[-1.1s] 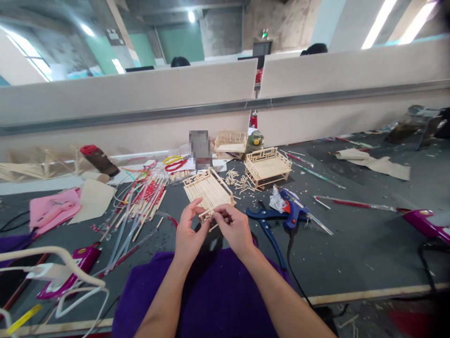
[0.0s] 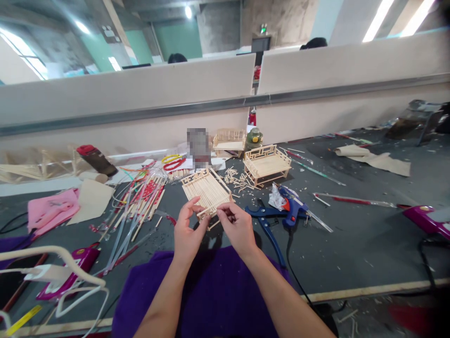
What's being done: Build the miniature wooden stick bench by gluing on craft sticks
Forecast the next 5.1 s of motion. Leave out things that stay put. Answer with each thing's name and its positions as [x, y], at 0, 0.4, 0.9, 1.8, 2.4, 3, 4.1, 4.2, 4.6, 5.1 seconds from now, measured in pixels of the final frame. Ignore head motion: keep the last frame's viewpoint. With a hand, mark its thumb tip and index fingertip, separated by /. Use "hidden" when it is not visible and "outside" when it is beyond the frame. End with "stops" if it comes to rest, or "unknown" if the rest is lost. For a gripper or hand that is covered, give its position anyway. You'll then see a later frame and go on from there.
right hand: [219, 211]/[216, 213] [217, 214]/[212, 215] [219, 216]/[213, 217] [219, 218]/[209, 217] [222, 217]/[212, 217] [231, 217]/[222, 215] [222, 226]/[211, 221] [225, 222]/[217, 222] [290, 218]/[297, 229] [285, 215]/[301, 215]

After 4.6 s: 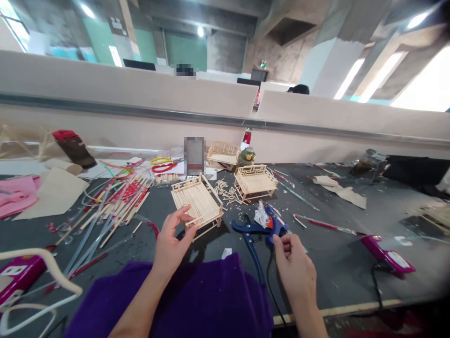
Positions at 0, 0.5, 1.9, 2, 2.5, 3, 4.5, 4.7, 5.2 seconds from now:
blue hot glue gun: [276, 225] [276, 225] [262, 236] [251, 241] [232, 240] [230, 238] [226, 239] stops
right hand: [275, 237]/[279, 247] [270, 233]/[283, 235] [253, 251]/[249, 242] [242, 254]/[236, 251] [224, 251]/[219, 254] [222, 249]/[219, 253] [217, 251]/[216, 256] stops

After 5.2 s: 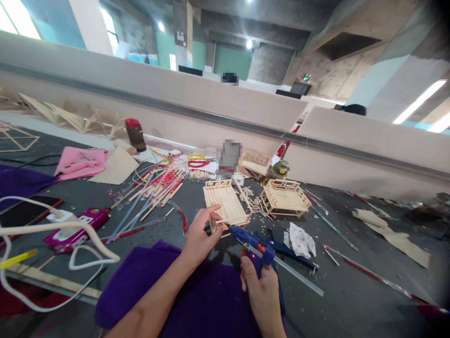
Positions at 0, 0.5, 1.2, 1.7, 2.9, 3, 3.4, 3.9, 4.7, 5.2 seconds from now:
blue hot glue gun: [253, 247] [262, 249] stops
right hand: [244, 256]/[240, 258] [252, 257]/[242, 262] stops

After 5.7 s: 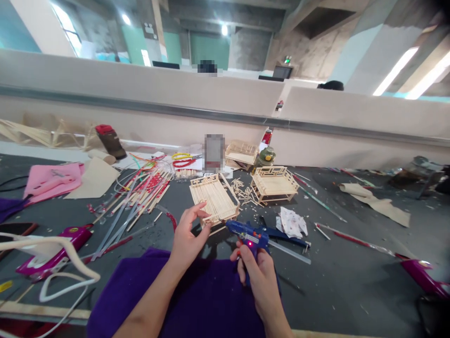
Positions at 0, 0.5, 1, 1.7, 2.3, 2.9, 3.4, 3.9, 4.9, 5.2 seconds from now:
blue hot glue gun: [250, 236] [246, 235] [246, 235] [246, 235] [246, 235] [246, 235] [245, 236] [251, 237] [269, 234] [280, 232]
right hand: [243, 244]/[235, 248] [240, 243]/[233, 252] [240, 242]/[236, 254] [240, 244]/[238, 258] [240, 244]/[239, 257] [240, 243]/[238, 264] [239, 244]/[238, 266] [244, 244]/[238, 265] [263, 241]/[255, 239] [277, 237]/[270, 234]

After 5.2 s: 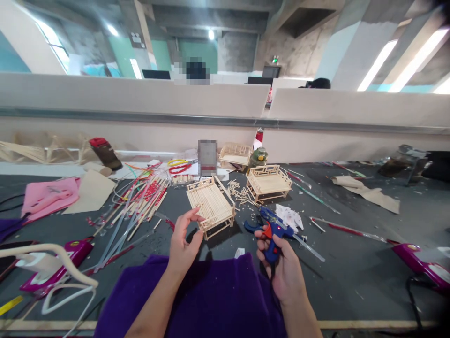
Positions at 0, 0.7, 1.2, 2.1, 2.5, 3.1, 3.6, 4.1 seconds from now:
blue hot glue gun: [275, 229] [292, 228] [296, 225] [290, 223] [293, 226] [300, 230] [289, 230] [287, 233]
red and clear plastic wrapper: [171, 223] [171, 223] [171, 223] hidden hidden [165, 209] [180, 221] [179, 225]
left hand: [200, 228]/[198, 210] [204, 231]/[197, 210] [202, 230]/[194, 207] [192, 222]/[182, 207] [188, 227]/[181, 212] [166, 225]/[163, 215] [169, 231]/[173, 222] [166, 224]/[174, 219]
right hand: [272, 234]/[265, 232] [290, 228]/[281, 228] [296, 229]/[293, 225] [284, 225]/[285, 223] [287, 228]/[289, 228] [298, 231]/[296, 231] [290, 229]/[290, 227] [283, 249]/[292, 234]

